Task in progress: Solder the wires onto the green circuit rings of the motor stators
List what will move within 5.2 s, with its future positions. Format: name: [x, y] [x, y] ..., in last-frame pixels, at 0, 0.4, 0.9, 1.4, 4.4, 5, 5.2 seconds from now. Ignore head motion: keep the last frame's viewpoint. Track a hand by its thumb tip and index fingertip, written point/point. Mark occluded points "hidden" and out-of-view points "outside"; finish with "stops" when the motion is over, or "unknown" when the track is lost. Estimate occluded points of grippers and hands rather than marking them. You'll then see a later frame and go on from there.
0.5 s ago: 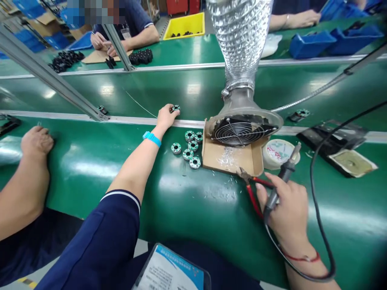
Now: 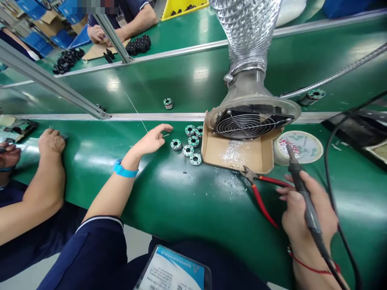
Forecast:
soldering iron: [307, 196] [319, 211] [278, 255] [267, 248] [308, 213] [291, 215] [285, 214]
red-handled cutting pliers: [257, 184] [257, 184] [257, 184] [257, 184] [257, 184] [240, 218] [239, 219]
thin silver solder wire: [141, 119] [145, 136] [162, 176] [169, 181] [176, 161] [176, 166] [177, 165]
motor stator with green circuit ring: [176, 145] [176, 150] [215, 224] [223, 243] [213, 205] [209, 213] [210, 214]
left hand: [164, 140]/[173, 127] [178, 157]/[181, 146] [222, 243]/[225, 212] [233, 265]/[229, 225] [217, 203]/[224, 194] [220, 208]/[220, 196] [219, 207]/[219, 195]

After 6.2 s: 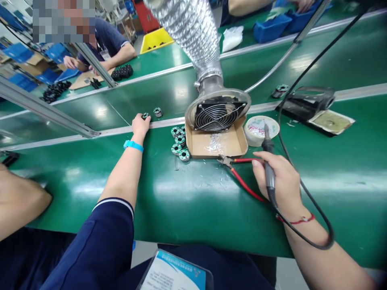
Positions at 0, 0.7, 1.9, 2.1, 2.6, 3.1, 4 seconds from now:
soldering iron: [269, 168] [271, 167] [240, 197] [237, 199] [228, 194] [239, 202] [245, 200]
thin silver solder wire: [122, 118] [142, 130] [169, 169] [168, 168] [163, 166] [164, 164] [167, 153]
motor stator with green circuit ring: [146, 116] [138, 128] stops
motor stator with green circuit ring: [158, 112] [162, 148] [211, 202] [212, 202] [206, 190] [206, 193] [206, 182]
left hand: [150, 117]/[144, 114] [165, 151]/[164, 139] [224, 223]/[213, 198] [221, 220]/[213, 196] [212, 197]/[209, 185] [216, 209]/[210, 187] [190, 181]/[200, 173]
right hand: [254, 162]/[251, 156] [252, 161]/[262, 142] [215, 191]/[212, 173] [213, 191]/[212, 177] [204, 197]/[210, 173] [217, 198]/[218, 178] [227, 194]/[228, 180]

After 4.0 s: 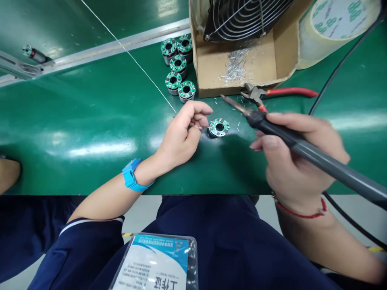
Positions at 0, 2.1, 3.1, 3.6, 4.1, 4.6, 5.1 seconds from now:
soldering iron: [296, 143] hidden [284, 126] [307, 78] [328, 95] [327, 91] [325, 136]
red-handled cutting pliers: [265, 97] [265, 97] [253, 140] [272, 90] [277, 94] stops
thin silver solder wire: [154, 85] [158, 101] [158, 107] [108, 58] [68, 27] [90, 63] [120, 111]
motor stator with green circuit ring: [219, 128] [219, 129] [219, 134] [186, 64] outside outside outside
left hand: [193, 129]/[210, 115] [214, 138]/[226, 120] [223, 143]/[222, 128] [191, 82]/[179, 61] [150, 13]/outside [119, 48]/[110, 40] [196, 145]/[198, 124]

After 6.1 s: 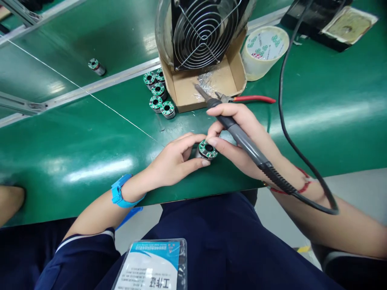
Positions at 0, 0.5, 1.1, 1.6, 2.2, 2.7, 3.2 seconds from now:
soldering iron: [240, 136] [215, 140] [257, 139] [261, 152] [257, 145] [286, 101] [268, 109]
red-handled cutting pliers: [239, 99] [239, 99] [239, 99] [239, 99] [239, 99] [239, 99] [244, 118]
thin silver solder wire: [134, 126] [127, 124] [135, 118] [141, 121] [145, 119] stops
motor stator with green circuit ring: [207, 150] [203, 135] [205, 134] [205, 134] [206, 133] [206, 132] [205, 135]
left hand: [210, 162]/[213, 143] [180, 154]/[181, 115] [187, 141]/[193, 138] [188, 139]/[193, 142] [203, 137]/[204, 125] [203, 143]/[206, 122] [209, 143]/[202, 131]
right hand: [208, 144]/[207, 116] [197, 147]/[191, 126] [234, 140]/[236, 118] [242, 148]/[241, 139] [243, 141]/[241, 134] [271, 104]/[265, 78] [244, 132]/[248, 111]

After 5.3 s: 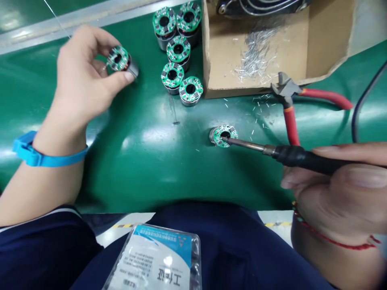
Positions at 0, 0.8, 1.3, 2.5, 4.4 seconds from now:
soldering iron: hidden hidden hidden outside [358, 187]
thin silver solder wire: [64, 29] [145, 93] [142, 87] [54, 76] [140, 85]
motor stator with green circuit ring: [224, 135] [224, 135] [226, 140] outside outside
motor stator with green circuit ring: [121, 60] [136, 80] [136, 80] [152, 103] [232, 144]
left hand: [128, 75]/[119, 46] [192, 135]/[202, 142] [217, 150]/[235, 128] [157, 116]/[157, 94] [200, 144]/[214, 147]

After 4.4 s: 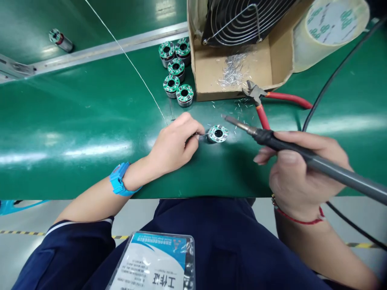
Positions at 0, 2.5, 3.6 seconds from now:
soldering iron: [296, 153] [345, 90] [286, 130]
red-handled cutting pliers: [264, 101] [264, 101] [247, 140]
thin silver solder wire: [148, 89] [152, 106] [154, 104]
left hand: [192, 135]/[203, 137] [212, 143]/[223, 123] [217, 142]/[210, 129]
right hand: [277, 153]/[279, 138] [325, 93]/[327, 63] [258, 144]/[261, 131]

